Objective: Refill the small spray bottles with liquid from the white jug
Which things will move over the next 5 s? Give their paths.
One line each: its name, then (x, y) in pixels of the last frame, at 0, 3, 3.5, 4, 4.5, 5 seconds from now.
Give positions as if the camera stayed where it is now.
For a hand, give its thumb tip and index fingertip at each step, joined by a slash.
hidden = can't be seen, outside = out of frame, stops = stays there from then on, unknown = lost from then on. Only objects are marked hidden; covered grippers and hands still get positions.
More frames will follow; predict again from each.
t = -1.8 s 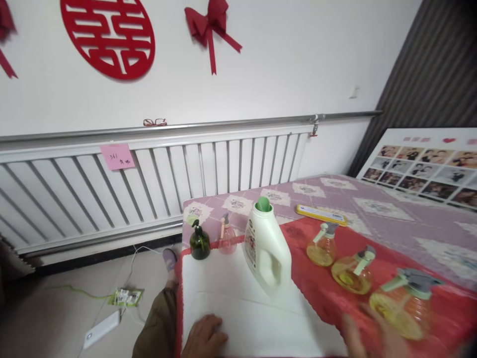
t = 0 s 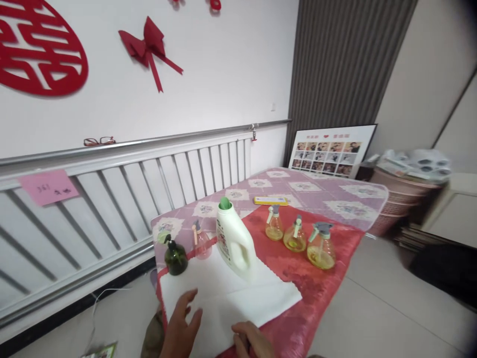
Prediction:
pink translucent bottle: (203, 246) hidden (208, 317) (208, 318) (211, 319) (214, 313)
grey and pink spray head: (197, 229) hidden (208, 285) (206, 285) (204, 287) (210, 271)

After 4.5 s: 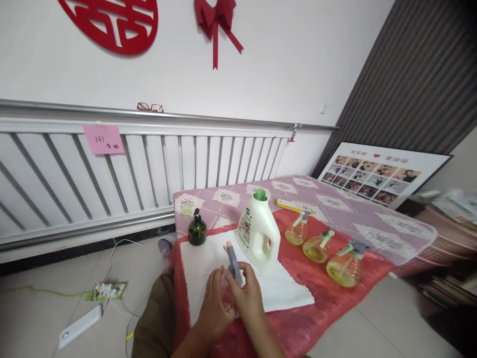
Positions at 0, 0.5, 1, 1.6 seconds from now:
grey and pink spray head: (233, 264) (242, 252) (242, 206) (189, 246)
right hand: (228, 270)/(232, 268) (237, 263)/(237, 256) (237, 219)/(238, 211) (195, 247)/(195, 241)

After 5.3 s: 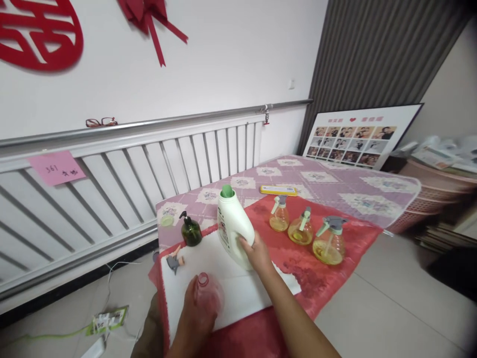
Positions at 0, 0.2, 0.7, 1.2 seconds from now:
pink translucent bottle: hidden (200, 276) (209, 264) (211, 263)
right hand: (241, 237)/(243, 234) (242, 238)/(243, 235) (242, 237)/(245, 235) (238, 220)/(243, 221)

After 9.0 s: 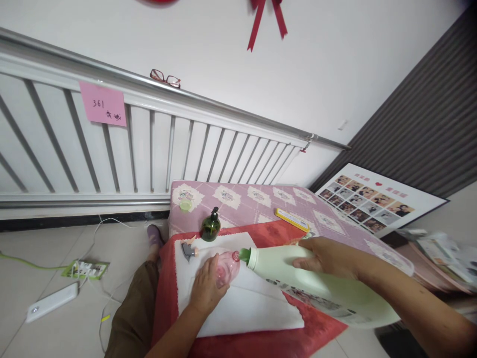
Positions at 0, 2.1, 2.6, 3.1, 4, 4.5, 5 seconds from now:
white jug with green spout: (316, 281) (316, 282) (316, 281) (316, 281) (316, 282) (311, 279) (307, 277)

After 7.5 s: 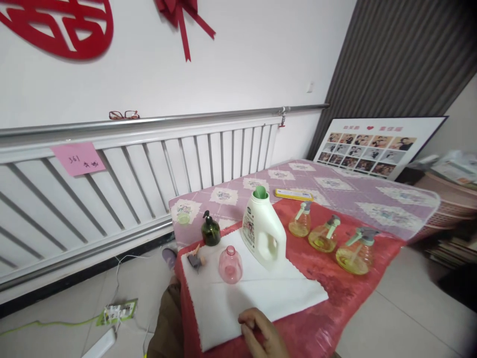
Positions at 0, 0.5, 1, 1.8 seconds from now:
grey and pink spray head: (196, 260) (197, 259) (194, 256) (215, 235)

